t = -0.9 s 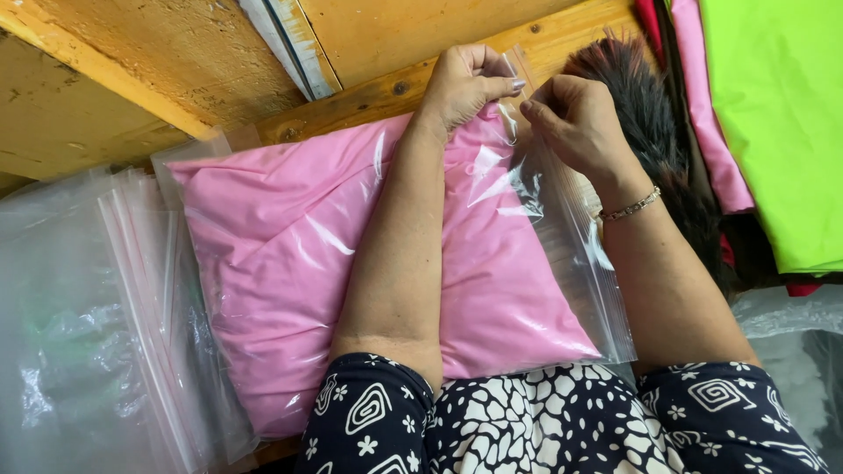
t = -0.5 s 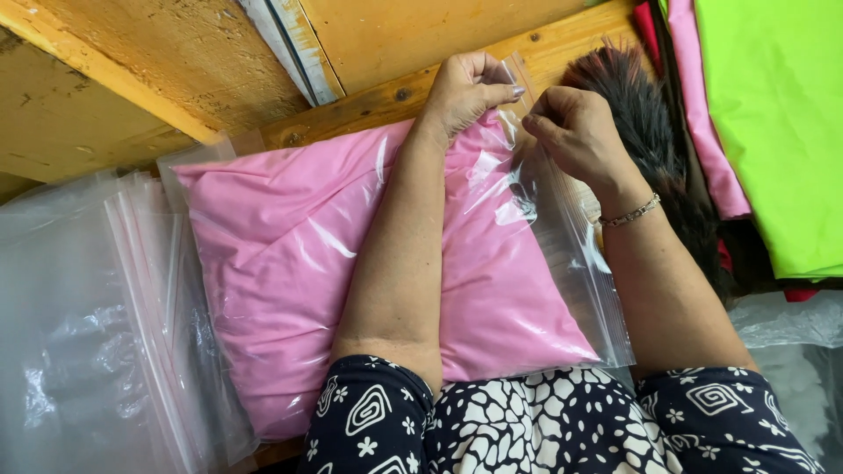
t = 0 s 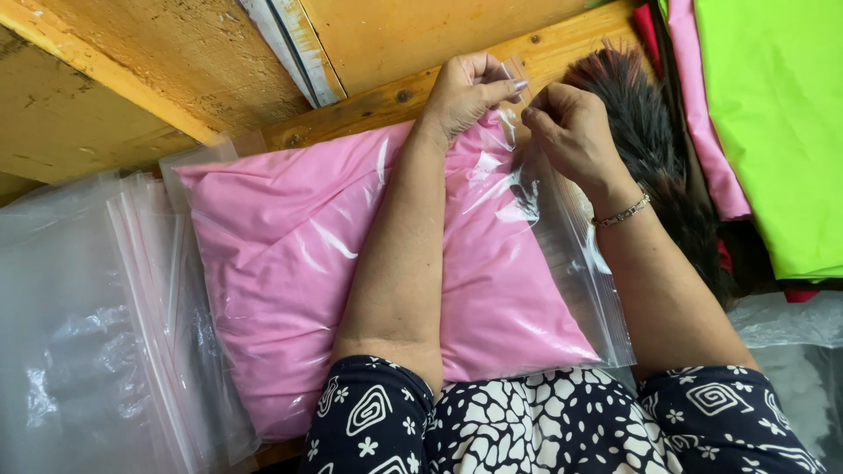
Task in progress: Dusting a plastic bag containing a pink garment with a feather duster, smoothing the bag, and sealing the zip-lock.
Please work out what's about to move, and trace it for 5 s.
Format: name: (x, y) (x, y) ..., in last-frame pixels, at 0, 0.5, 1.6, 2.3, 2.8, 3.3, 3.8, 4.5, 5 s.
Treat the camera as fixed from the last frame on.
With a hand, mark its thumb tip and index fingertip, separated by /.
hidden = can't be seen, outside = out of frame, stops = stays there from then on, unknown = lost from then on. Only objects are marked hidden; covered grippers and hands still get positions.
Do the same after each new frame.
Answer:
left hand: (525, 89)/(511, 89) (524, 101)/(515, 88) (522, 97)/(510, 89) (516, 94)/(506, 86) (511, 96)/(502, 92) (519, 88)/(508, 87) (522, 81)/(512, 81) (595, 155)/(556, 107) (543, 183)/(532, 129)
right hand: (525, 113)/(535, 128) (523, 115)/(533, 130) (534, 147)/(539, 175) (535, 141)/(534, 159) (533, 159)/(553, 187) (564, 253)/(582, 278) (589, 313)/(605, 336) (588, 293)/(604, 307) (600, 291)/(613, 272)

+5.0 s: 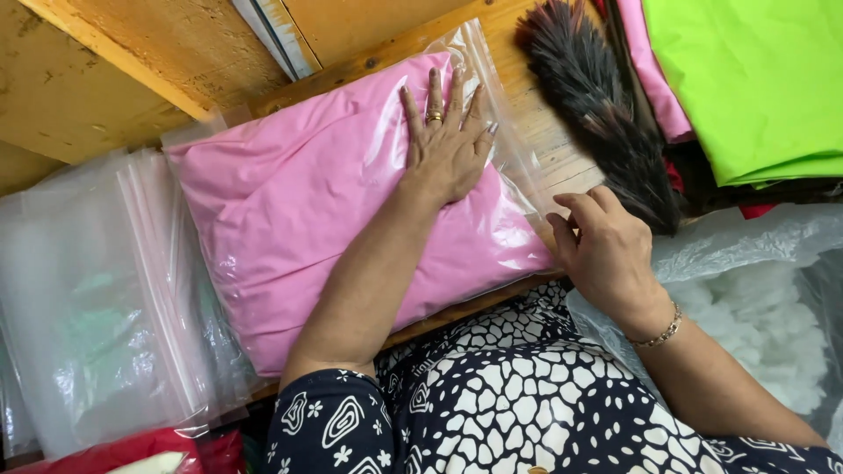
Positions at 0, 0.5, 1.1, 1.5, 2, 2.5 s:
left hand: (493, 127)/(482, 81) (488, 129)/(482, 82) (495, 131)/(492, 90) stops
right hand: (550, 218)/(559, 199) (525, 181)/(525, 175) (537, 167)/(537, 172) (540, 209)/(547, 212) (523, 176)/(524, 170) (549, 232)/(555, 243)

